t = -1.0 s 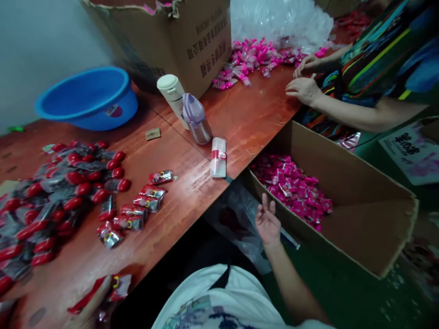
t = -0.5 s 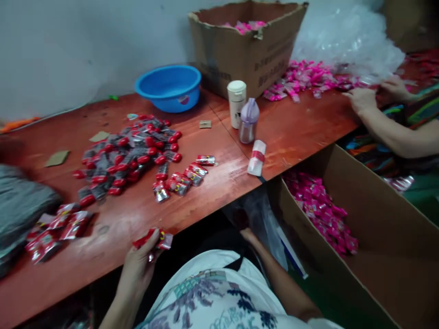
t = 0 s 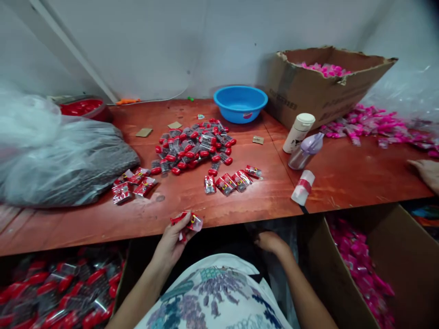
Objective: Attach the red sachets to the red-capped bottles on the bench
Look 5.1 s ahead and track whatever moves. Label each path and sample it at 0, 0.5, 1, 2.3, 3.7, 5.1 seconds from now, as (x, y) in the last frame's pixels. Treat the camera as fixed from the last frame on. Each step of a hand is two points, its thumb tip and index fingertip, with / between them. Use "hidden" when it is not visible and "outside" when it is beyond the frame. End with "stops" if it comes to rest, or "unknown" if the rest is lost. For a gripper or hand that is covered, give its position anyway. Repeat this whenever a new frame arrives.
bunch of red-capped bottles in red wrappers: (232, 182) (228, 183) (270, 228) hidden hidden hidden
red printed sachet: (187, 222) (206, 194) (254, 234) (178, 210) (193, 204) (178, 217)
clear red-capped bottle: (214, 168) (214, 168) (214, 168) (206, 210) (203, 210) (205, 216)
left hand: (192, 216)/(190, 214) (213, 195)/(206, 176) (256, 242)/(265, 216) (182, 203)/(179, 200) unknown
right hand: (251, 242)/(253, 243) (231, 184)/(235, 168) (273, 241)/(274, 222) (204, 209)/(201, 207) (203, 217)/(203, 204) (197, 227)/(199, 214)

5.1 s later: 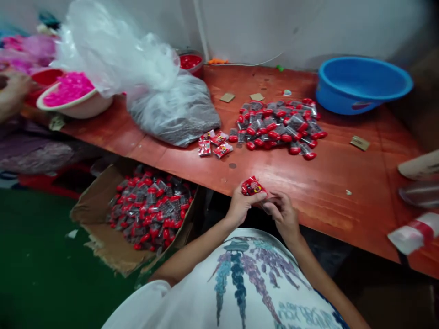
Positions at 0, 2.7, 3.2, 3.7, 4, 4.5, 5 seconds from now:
red printed sachet: (252, 187) (250, 178) (231, 170) (231, 170) (230, 172) (232, 168) (234, 170)
clear red-capped bottle: (269, 196) (269, 194) (247, 177) (245, 171) (249, 172) (245, 177) (244, 179)
left hand: (266, 195)/(258, 182) (259, 184)/(256, 179) (242, 173)/(241, 173) (239, 176)/(240, 174) (237, 169)/(236, 168) (232, 162)/(232, 163) (234, 162)/(233, 164)

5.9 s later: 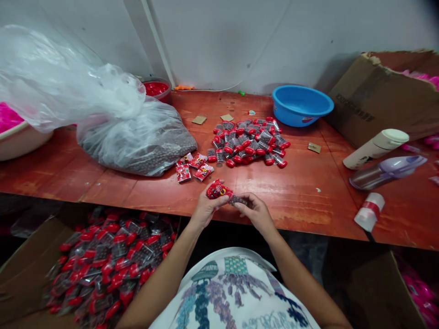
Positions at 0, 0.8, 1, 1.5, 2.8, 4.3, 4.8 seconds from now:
red printed sachet: (219, 190) (217, 191) (217, 190) (218, 192) (284, 185) stops
clear red-capped bottle: (235, 199) (233, 200) (234, 202) (236, 202) (284, 185) stops
red printed sachet: hidden hidden hidden hidden (225, 196) (219, 185) (222, 183)
left hand: (229, 197)/(223, 182) (229, 197)/(220, 179) (229, 197)/(218, 177) (232, 199)/(221, 179) (223, 183)/(228, 177) (221, 184)/(220, 183) (225, 186)/(222, 183)
right hand: (237, 205)/(237, 200) (235, 208)/(231, 194) (234, 208)/(232, 199) (234, 207)/(235, 195) (245, 192)/(245, 184) (234, 192)/(235, 186) (235, 196)/(233, 188)

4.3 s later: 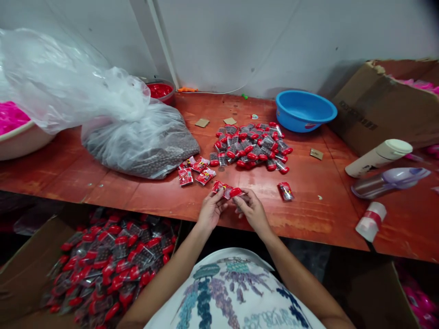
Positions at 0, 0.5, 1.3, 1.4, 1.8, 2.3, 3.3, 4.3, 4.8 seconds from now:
red printed sachet: (222, 190) (226, 189) (228, 195) (226, 194) (227, 190) (227, 193) (226, 192) (224, 193) (231, 198)
left hand: (224, 190)/(223, 189) (227, 192)/(225, 189) (237, 200)/(230, 186) (234, 199)/(228, 184) (227, 194)/(225, 188) (219, 190)/(220, 192) (233, 200)/(222, 182) (236, 201)/(227, 188) (242, 206)/(235, 196)
right hand: (236, 199)/(238, 192) (238, 203)/(236, 194) (239, 204)/(239, 200) (237, 207)/(237, 197) (238, 208)/(237, 192) (238, 210)/(237, 194) (236, 211)/(237, 200) (236, 212)/(238, 198) (239, 212)/(240, 200)

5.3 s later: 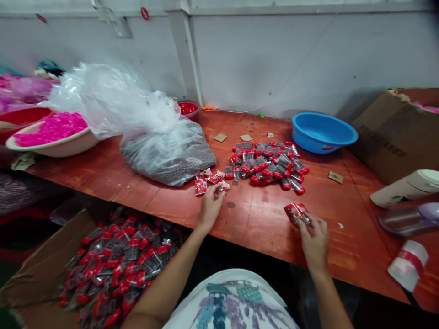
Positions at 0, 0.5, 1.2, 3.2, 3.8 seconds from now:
red printed sachet: (221, 187) (221, 199) (220, 199) (214, 204) (216, 200)
left hand: (227, 193)/(224, 185) (212, 208)/(221, 203) (222, 206)/(217, 193) (211, 198)/(209, 194) (217, 202)/(211, 199)
right hand: (298, 219)/(299, 212) (228, 201)/(221, 195) (219, 210)/(222, 210) (200, 257)/(198, 263) (223, 209)/(226, 200)

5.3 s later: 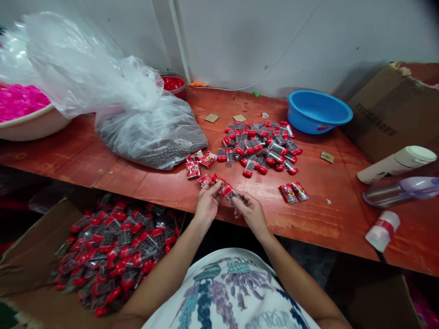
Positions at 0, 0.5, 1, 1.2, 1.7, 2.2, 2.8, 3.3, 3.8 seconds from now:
red printed sachet: (223, 186) (222, 186) (224, 185) (223, 186) (222, 186) (232, 195) (262, 194) (284, 193) (284, 193)
clear red-capped bottle: (237, 197) (238, 197) (236, 196) (235, 196) (233, 198) (237, 199) (264, 196) (284, 193) (284, 193)
clear red-capped bottle: (249, 168) (249, 168) (249, 168) (249, 168) (249, 168) (249, 168) (249, 168) (245, 179) (236, 192)
left hand: (221, 183)/(216, 181) (229, 190)/(220, 175) (234, 198)/(226, 182) (236, 196)/(225, 185) (233, 192)/(223, 182) (243, 203)/(235, 188) (208, 185)/(199, 179) (207, 182)/(203, 179) (209, 184)/(204, 175)
right hand: (234, 200)/(231, 195) (238, 201)/(233, 193) (236, 203)/(235, 198) (237, 203)/(235, 197) (235, 207)/(238, 192) (240, 207)/(239, 197) (270, 179)/(266, 175) (243, 183)/(242, 177) (236, 196)/(234, 193)

